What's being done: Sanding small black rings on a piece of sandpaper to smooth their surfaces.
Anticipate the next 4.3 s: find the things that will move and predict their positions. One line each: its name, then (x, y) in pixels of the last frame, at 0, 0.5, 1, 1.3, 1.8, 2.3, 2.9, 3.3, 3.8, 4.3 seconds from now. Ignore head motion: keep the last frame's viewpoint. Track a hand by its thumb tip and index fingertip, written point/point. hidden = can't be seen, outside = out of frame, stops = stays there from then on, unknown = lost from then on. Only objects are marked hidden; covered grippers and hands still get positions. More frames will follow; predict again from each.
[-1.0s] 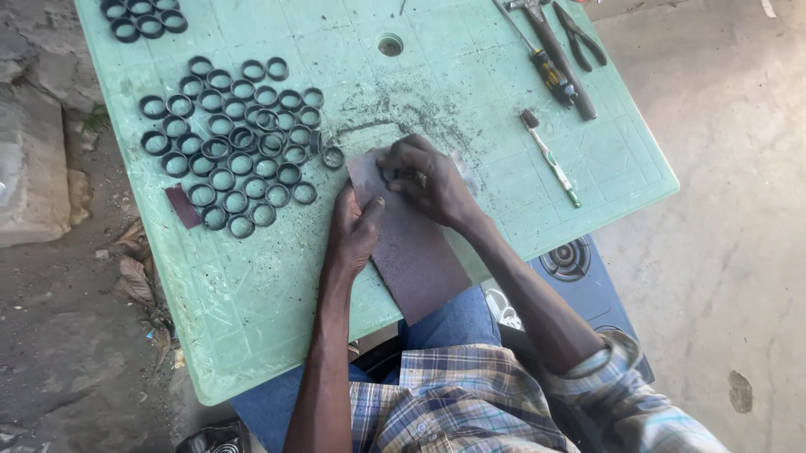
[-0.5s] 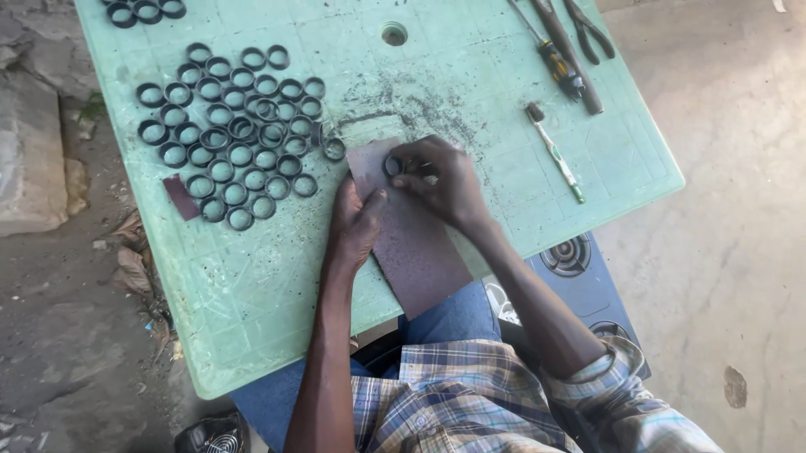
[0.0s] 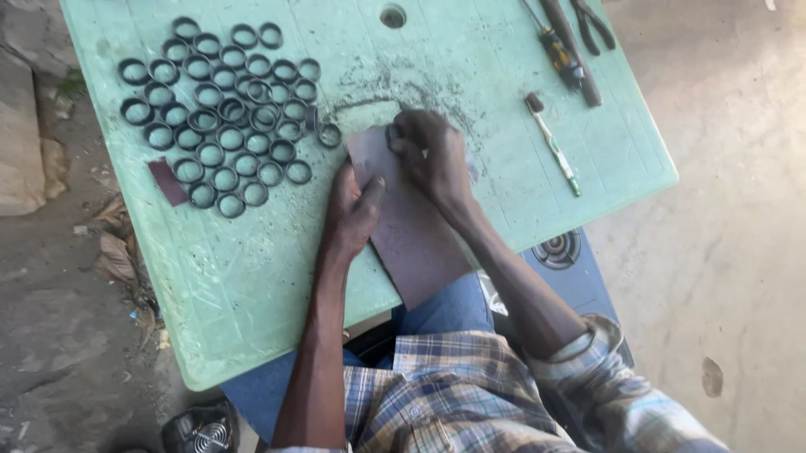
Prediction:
small black ring: (394, 136) (386, 160) (389, 137) (386, 131) (405, 126) (425, 136) (412, 141) (408, 144) (405, 150) (401, 140)
left hand: (381, 184)/(375, 162) (384, 188)/(373, 148) (380, 185)/(378, 156) (370, 183)/(363, 158) (386, 182)/(381, 152) (385, 183)/(375, 143) (383, 182)/(375, 152) (384, 181)/(377, 152) (386, 181)/(379, 156) (387, 184)/(387, 157)
right hand: (402, 154)/(398, 136) (379, 163)/(389, 156) (386, 156)/(395, 151) (384, 152)/(398, 148) (409, 124)/(416, 124) (435, 154)/(417, 128) (435, 148)/(409, 128) (411, 161)/(409, 157) (406, 161)/(408, 156) (406, 149)/(407, 153)

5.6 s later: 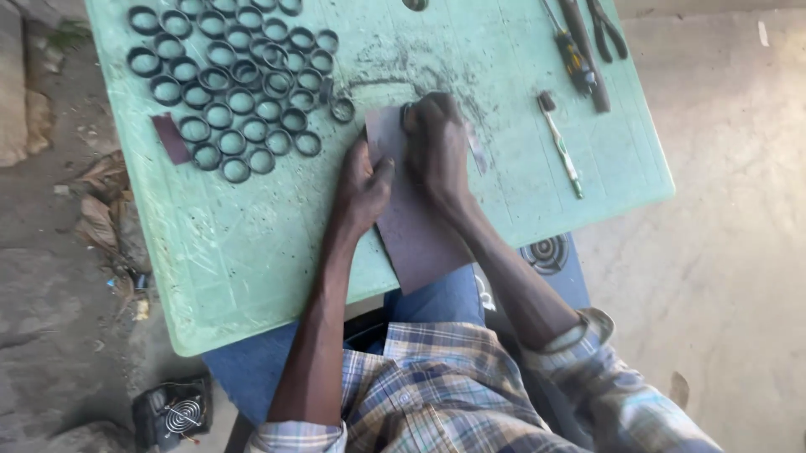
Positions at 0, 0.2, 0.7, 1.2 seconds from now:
small black ring: (409, 115) (410, 122) (414, 127) (412, 133)

